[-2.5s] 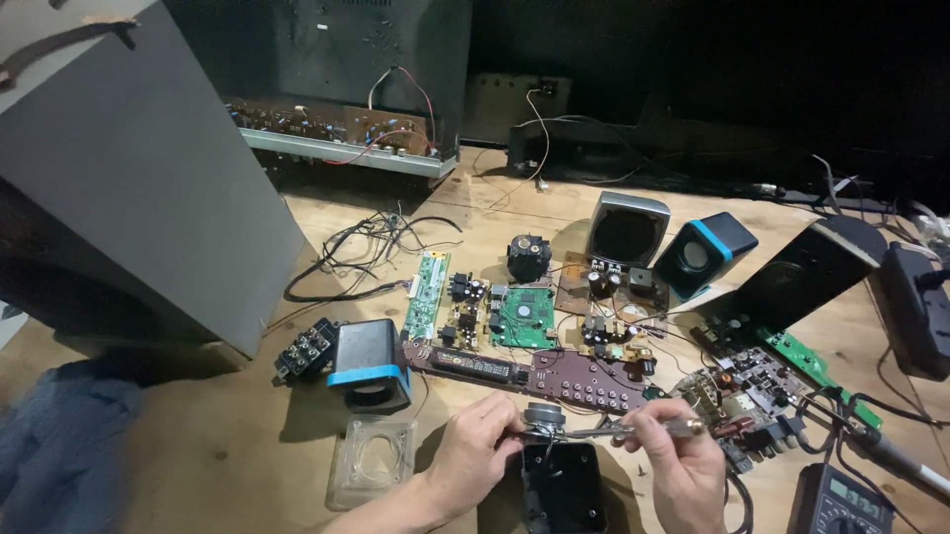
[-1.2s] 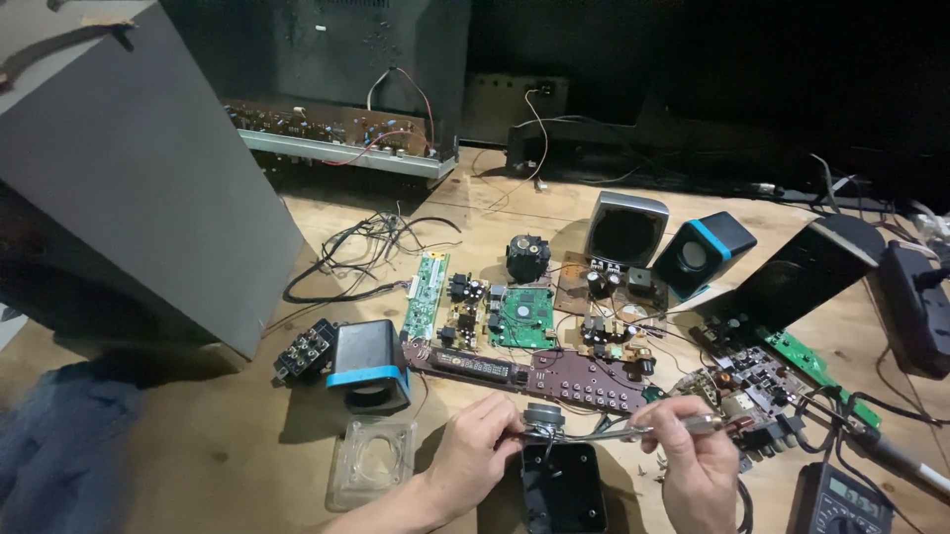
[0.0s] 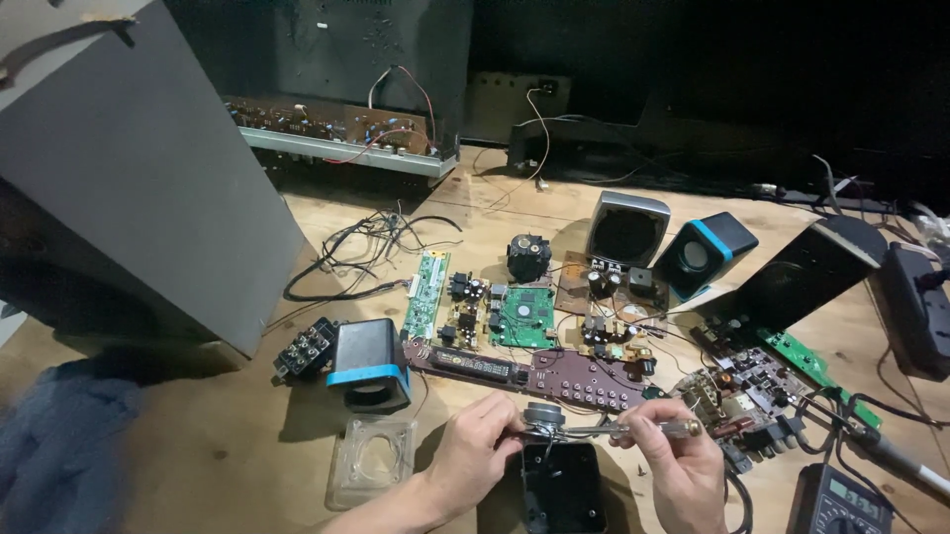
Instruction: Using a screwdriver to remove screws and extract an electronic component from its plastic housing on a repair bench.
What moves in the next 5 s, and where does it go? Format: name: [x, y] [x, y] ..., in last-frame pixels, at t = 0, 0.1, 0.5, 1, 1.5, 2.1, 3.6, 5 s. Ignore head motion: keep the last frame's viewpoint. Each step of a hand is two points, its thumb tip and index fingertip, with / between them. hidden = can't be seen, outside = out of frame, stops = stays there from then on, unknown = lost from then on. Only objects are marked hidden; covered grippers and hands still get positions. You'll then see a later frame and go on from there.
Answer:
slim metal screwdriver: [629, 430] [630, 430] [635, 428] [663, 425] [597, 403] [551, 402] [600, 405] [594, 407]
small round speaker driver: [543, 420] [544, 420] [543, 419] [542, 419] [537, 420] [525, 413] [541, 419] [542, 417]
left hand: [521, 441]/[516, 436] [521, 442]/[516, 436] [520, 441]/[515, 435] [519, 441]/[514, 436] [520, 425]/[516, 429] [527, 420]/[502, 431] [508, 434]/[509, 435] [515, 431]/[512, 432]
right hand: [637, 419]/[628, 422] [636, 419]/[627, 422] [646, 415]/[635, 423] [682, 407]/[668, 417] [555, 389]/[562, 405] [524, 401]/[535, 407] [592, 394]/[595, 398] [584, 388]/[593, 401]

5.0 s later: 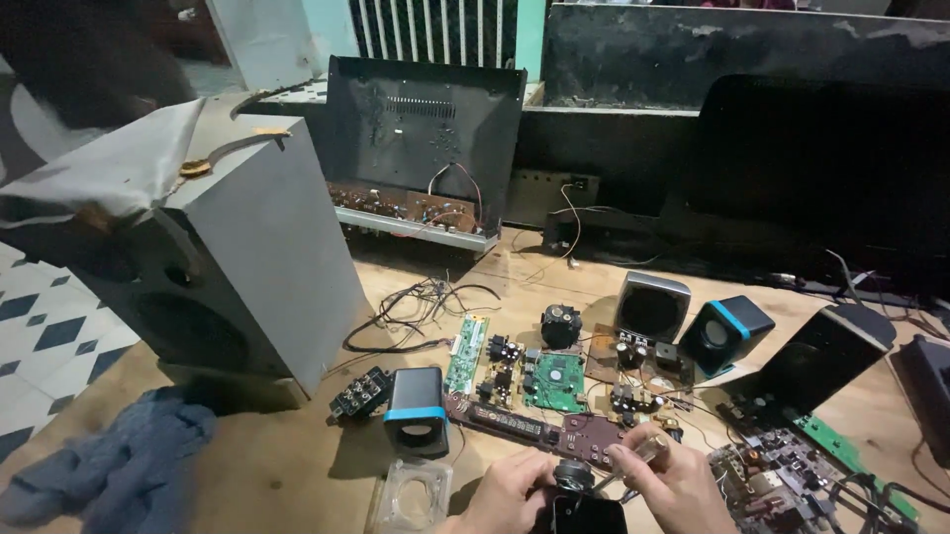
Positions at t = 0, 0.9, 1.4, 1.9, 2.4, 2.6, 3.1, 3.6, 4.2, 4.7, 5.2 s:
slim metal screwdriver: [623, 467] [630, 468] [638, 466] [632, 467] [651, 459] [658, 457] [637, 467] [647, 459] [684, 449] [667, 470] [685, 474]
right hand: [614, 448]/[622, 462] [617, 448]/[625, 466] [625, 446]/[630, 464] [618, 448]/[623, 465] [648, 437]/[643, 459] [654, 435]/[649, 458] [625, 445]/[628, 470] [641, 436]/[640, 458] [685, 424]/[675, 448] [686, 446]/[666, 464] [702, 449]/[686, 469]

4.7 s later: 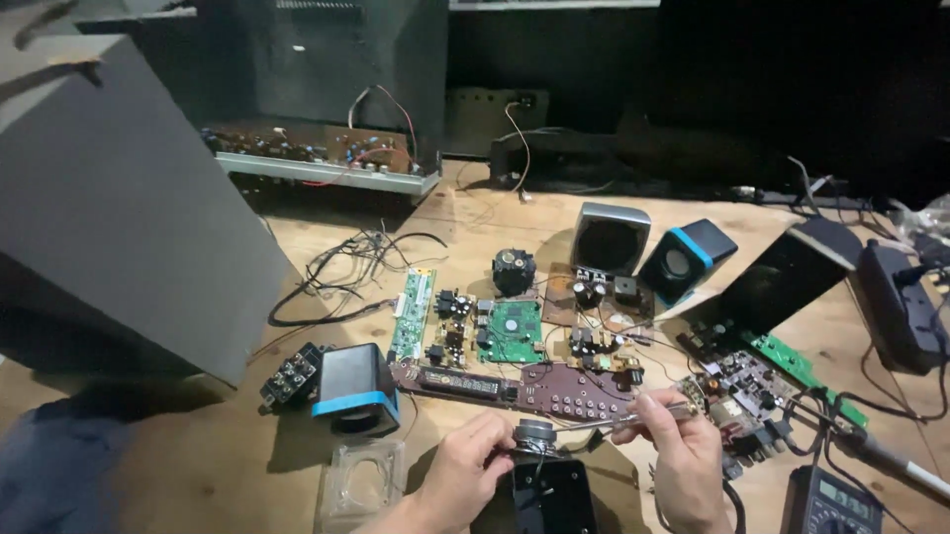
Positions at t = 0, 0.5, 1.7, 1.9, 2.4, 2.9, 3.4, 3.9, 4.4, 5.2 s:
slim metal screwdriver: [626, 421] [645, 423] [629, 427] [644, 418] [632, 427] [630, 423] [630, 423] [630, 424] [652, 419] [630, 424]
right hand: [646, 394]/[625, 414] [662, 396]/[646, 417] [637, 403]/[627, 420] [659, 395]/[643, 413] [644, 401]/[630, 422] [644, 402]/[629, 417] [636, 405]/[627, 420] [634, 405]/[627, 423] [659, 400]/[646, 410] [630, 411]/[623, 418]

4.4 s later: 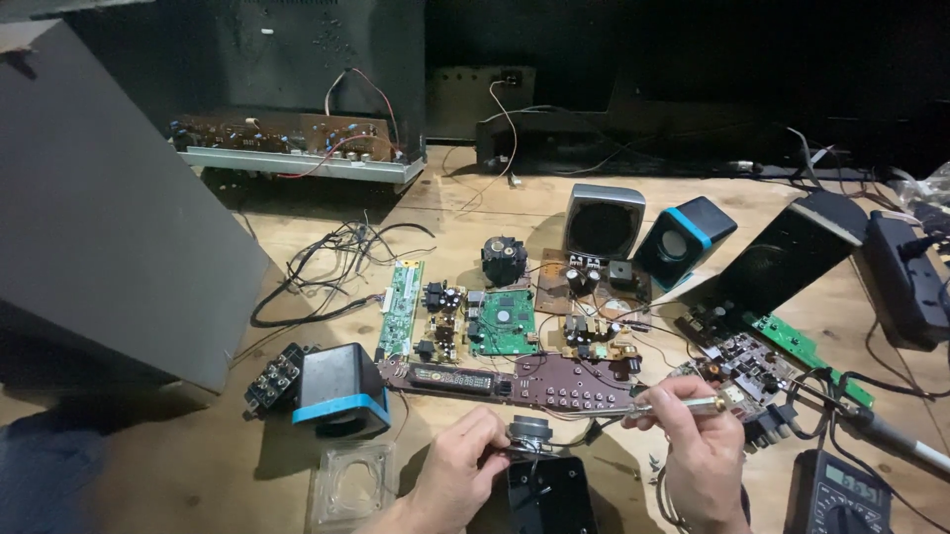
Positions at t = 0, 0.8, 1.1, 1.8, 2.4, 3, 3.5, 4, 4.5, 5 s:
slim metal screwdriver: [650, 409] [627, 416] [625, 414] [622, 414] [622, 414] [626, 411] [635, 413] [624, 418] stops
right hand: [657, 390]/[644, 401] [627, 402]/[620, 409] [622, 405]/[619, 410] [618, 401]/[612, 416] [625, 398]/[616, 411] [630, 392]/[621, 409] [638, 395]/[628, 412] [622, 402]/[617, 415] stops

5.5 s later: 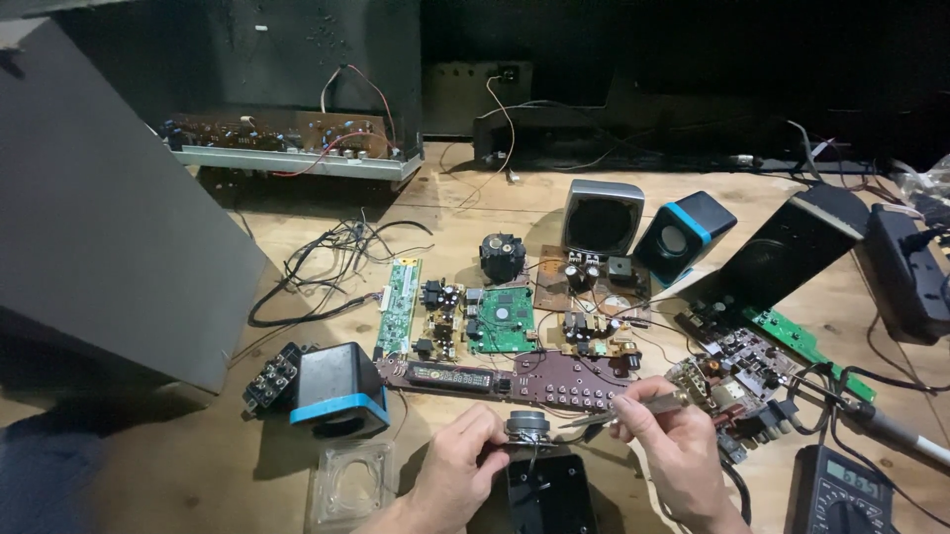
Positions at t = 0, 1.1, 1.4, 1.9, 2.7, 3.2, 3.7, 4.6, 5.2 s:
slim metal screwdriver: [620, 414] [618, 421] [618, 421] [620, 420] [619, 421] [656, 422] [587, 417] [525, 405] [520, 403]
small round speaker driver: [527, 427] [526, 428] [526, 427] [527, 427] [528, 427] [528, 426] [522, 430] [512, 429] [506, 428]
right hand: [621, 400]/[618, 416] [615, 407]/[610, 420] [614, 407]/[610, 421] [619, 404]/[613, 417] [616, 408]/[611, 419] [660, 401]/[643, 414] [556, 408]/[559, 418] [497, 407]/[511, 415] [487, 411]/[503, 415]

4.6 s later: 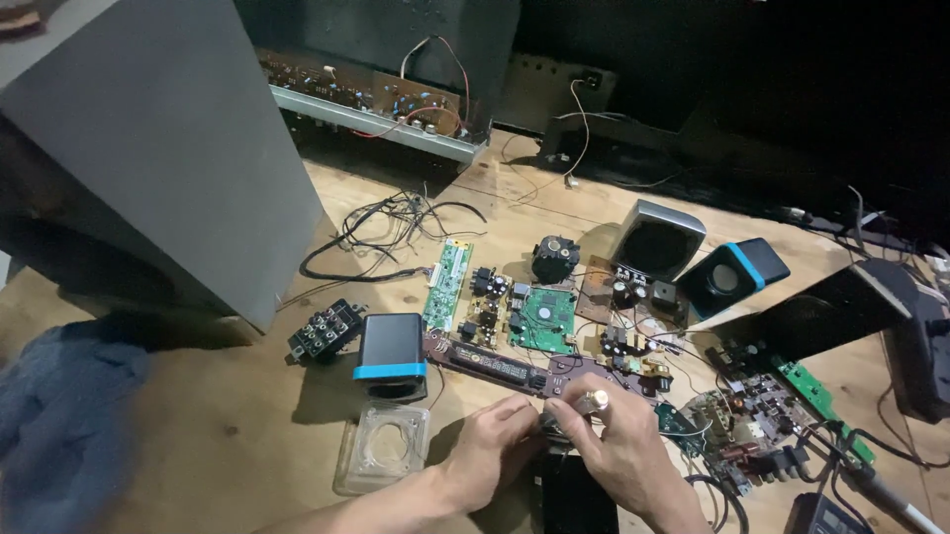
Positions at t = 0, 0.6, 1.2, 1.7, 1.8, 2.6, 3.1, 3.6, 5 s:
slim metal screwdriver: [579, 408] [574, 405] [591, 407] [579, 404] [579, 403] [674, 409] [693, 435] [661, 437] [652, 444]
right hand: [552, 404]/[563, 414] [543, 406]/[555, 413] [560, 400]/[570, 407] [548, 401]/[556, 410] [548, 403]/[557, 411] [634, 394]/[623, 400] [681, 422]/[665, 431] [646, 427]/[645, 432] [637, 433]/[633, 441]

